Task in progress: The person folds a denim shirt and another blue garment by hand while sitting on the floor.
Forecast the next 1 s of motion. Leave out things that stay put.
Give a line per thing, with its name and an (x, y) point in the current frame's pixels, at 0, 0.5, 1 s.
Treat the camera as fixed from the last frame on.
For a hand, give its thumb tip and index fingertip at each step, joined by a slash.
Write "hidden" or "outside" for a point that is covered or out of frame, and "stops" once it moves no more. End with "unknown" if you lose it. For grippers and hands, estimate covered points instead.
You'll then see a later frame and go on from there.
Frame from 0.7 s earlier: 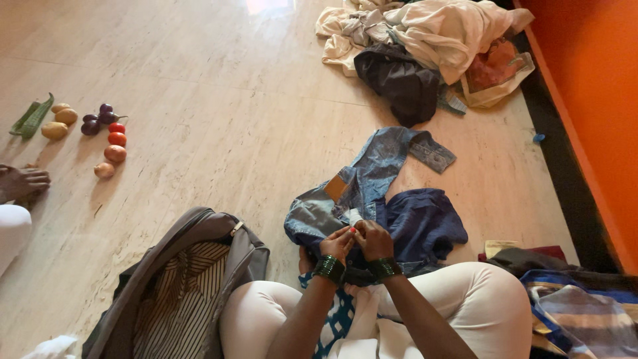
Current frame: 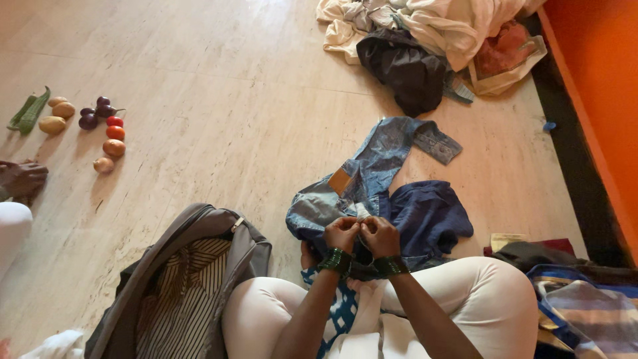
left hand: (357, 222)/(352, 217) (356, 220)/(338, 212) (358, 218)/(345, 213)

